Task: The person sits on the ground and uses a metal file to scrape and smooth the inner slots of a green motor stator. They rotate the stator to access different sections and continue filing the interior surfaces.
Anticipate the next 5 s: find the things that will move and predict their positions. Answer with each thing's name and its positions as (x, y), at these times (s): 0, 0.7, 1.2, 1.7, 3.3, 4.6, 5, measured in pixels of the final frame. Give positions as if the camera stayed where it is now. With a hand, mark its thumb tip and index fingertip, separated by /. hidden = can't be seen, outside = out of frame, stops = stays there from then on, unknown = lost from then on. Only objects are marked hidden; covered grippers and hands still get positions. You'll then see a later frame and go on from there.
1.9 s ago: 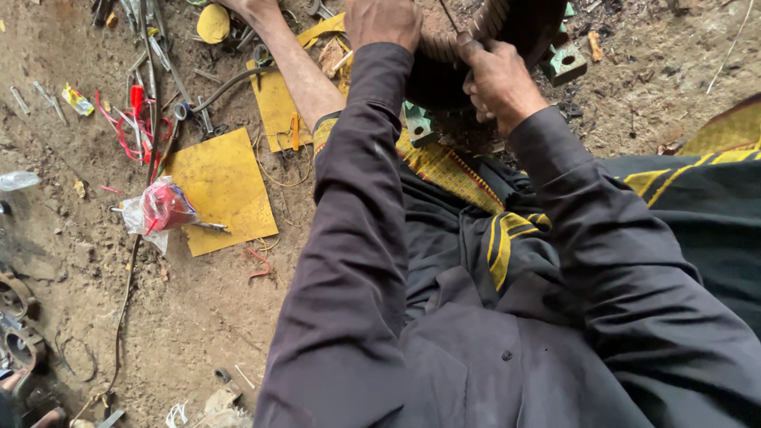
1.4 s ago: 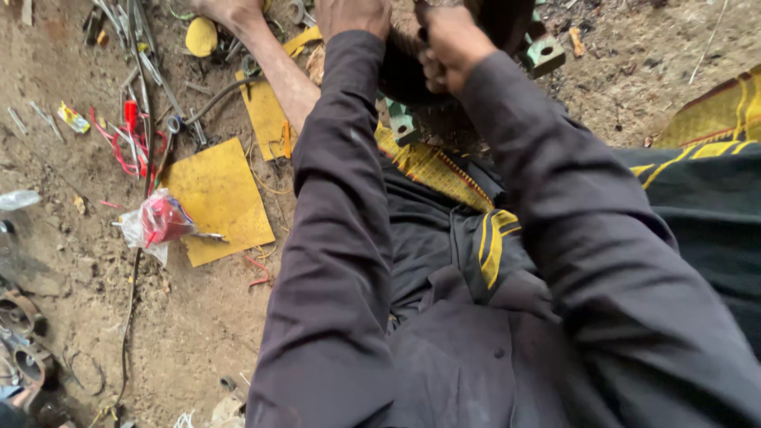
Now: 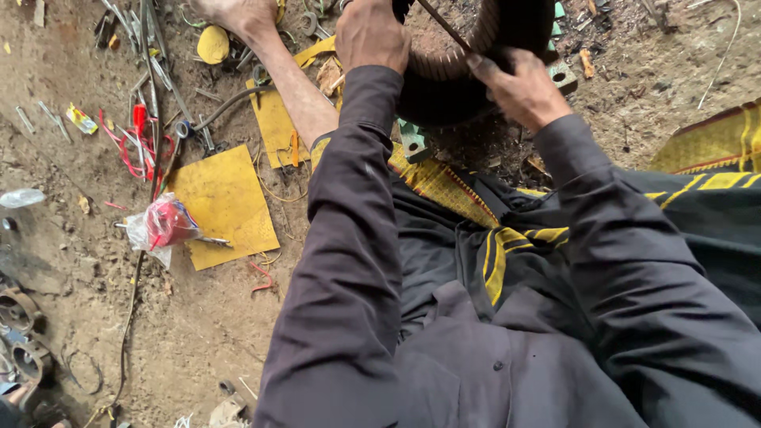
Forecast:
green finned motor stator: (470, 42) (470, 46) (468, 50) (471, 49) (472, 5) (432, 13) (426, 26)
flat metal file blade: (444, 25) (431, 26) (431, 47) (438, 44) hidden outside outside
left hand: (383, 19)/(383, 5) (380, 22)/(381, 13) (401, 10)/(388, 19) (394, 16)/(386, 23) outside (364, 42)/outside (365, 49)/outside
right hand: (475, 61)/(492, 73) (436, 44)/(447, 75) (448, 82)/(442, 102) (453, 95)/(452, 83) (549, 139)/(559, 135) outside outside

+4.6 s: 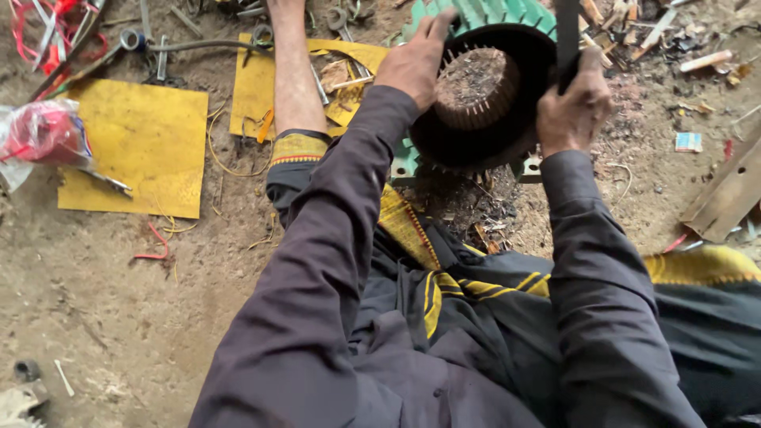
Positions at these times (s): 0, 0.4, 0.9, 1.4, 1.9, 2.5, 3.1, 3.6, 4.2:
flat metal file blade: (567, 36) (553, 13) (505, 139) (485, 129) (484, 128) (478, 90) (487, 118) (477, 95) (485, 103)
left hand: (419, 75)/(448, 14) (422, 82)/(444, 29) (426, 81)/(445, 28) (428, 88)/(451, 39) (421, 91)/(450, 41) (424, 93)/(452, 40) (426, 85)/(455, 34) (423, 87)/(453, 35) (438, 76)/(451, 24)
right hand: (562, 83)/(590, 57) (552, 94)/(572, 73) (504, 198)/(519, 171) (496, 184)/(507, 157) (496, 181)/(507, 153) (485, 119)/(500, 103) (498, 173)/(507, 150) (487, 132)/(502, 114) (495, 149)/(494, 137)

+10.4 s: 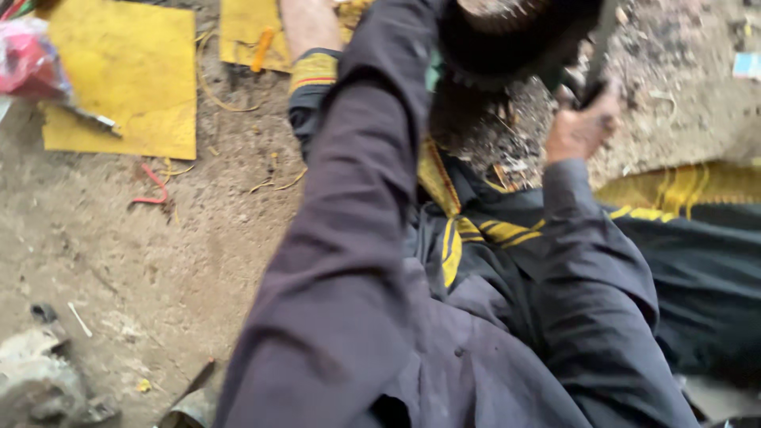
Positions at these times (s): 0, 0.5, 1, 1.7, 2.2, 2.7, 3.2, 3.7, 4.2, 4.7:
green finned motor stator: hidden hidden (475, 5) outside outside outside outside outside outside (529, 92)
flat metal file blade: (602, 45) (589, 96) (598, 64) (608, 16) (607, 20) outside outside outside (706, 44) (600, 175)
right hand: (566, 90)/(599, 77) (576, 83)/(599, 93) (575, 90)/(611, 86) (573, 92)/(604, 86) (571, 91)/(595, 86) (575, 65)/(604, 61) (597, 33)/(614, 38) (623, 4)/(624, 19) (604, 82)/(614, 91) (537, 206)/(545, 214)

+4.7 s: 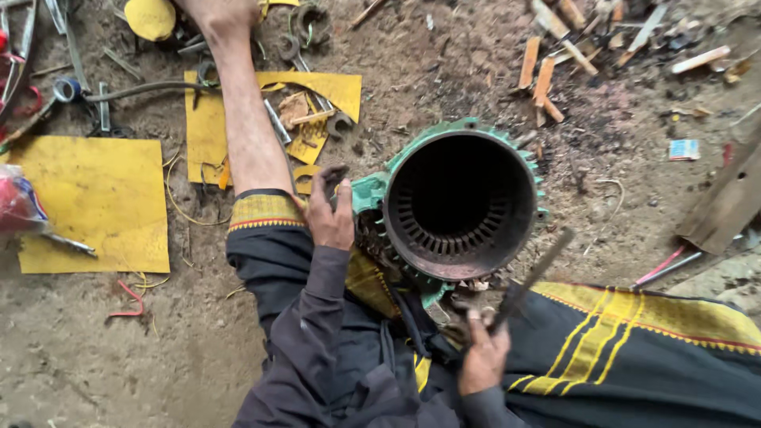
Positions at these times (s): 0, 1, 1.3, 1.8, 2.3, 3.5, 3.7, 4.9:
green finned motor stator: (458, 206) (452, 211) (450, 215) (451, 215) (449, 210) (453, 222) stops
flat metal file blade: (531, 279) (555, 226) (548, 242) (562, 292) (594, 311) (576, 358) (573, 357) (600, 318)
left hand: (344, 180)/(340, 172) (353, 174)/(348, 166) (353, 178)/(349, 170) (346, 172)/(343, 168) (373, 224)/(371, 208) (439, 279)/(433, 249) (437, 270)/(439, 244) (465, 311)/(473, 281)
right hand: (478, 311)/(486, 318) (572, 284)/(529, 285) (564, 283)/(528, 282) (575, 304)/(544, 298) (601, 318)/(568, 310) (588, 354)/(574, 337) (587, 355)/(572, 337) (603, 333)/(570, 330)

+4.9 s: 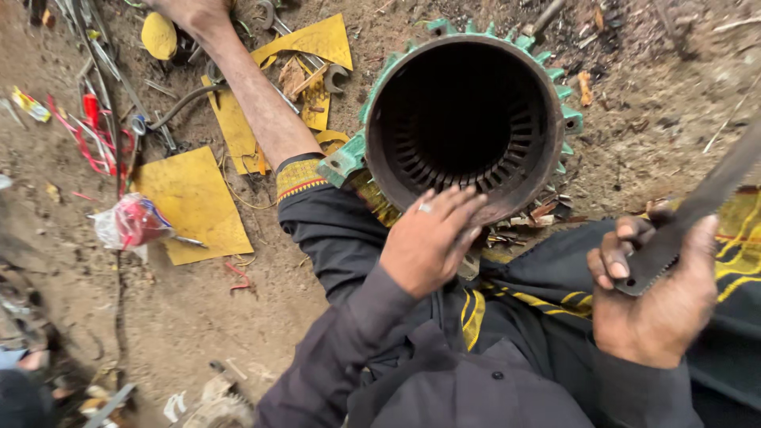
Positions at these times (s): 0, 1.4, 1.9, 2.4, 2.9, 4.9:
flat metal file blade: (696, 208) outside outside outside outside hidden
left hand: (478, 233)/(483, 194) (431, 291)/(434, 262) (419, 208)/(421, 182) (394, 219)/(398, 189) (404, 207)/(409, 182) unknown
right hand: (722, 230)/(658, 233) outside (681, 240)/(688, 231) (652, 206)/(730, 207) (665, 185)/(716, 177) outside

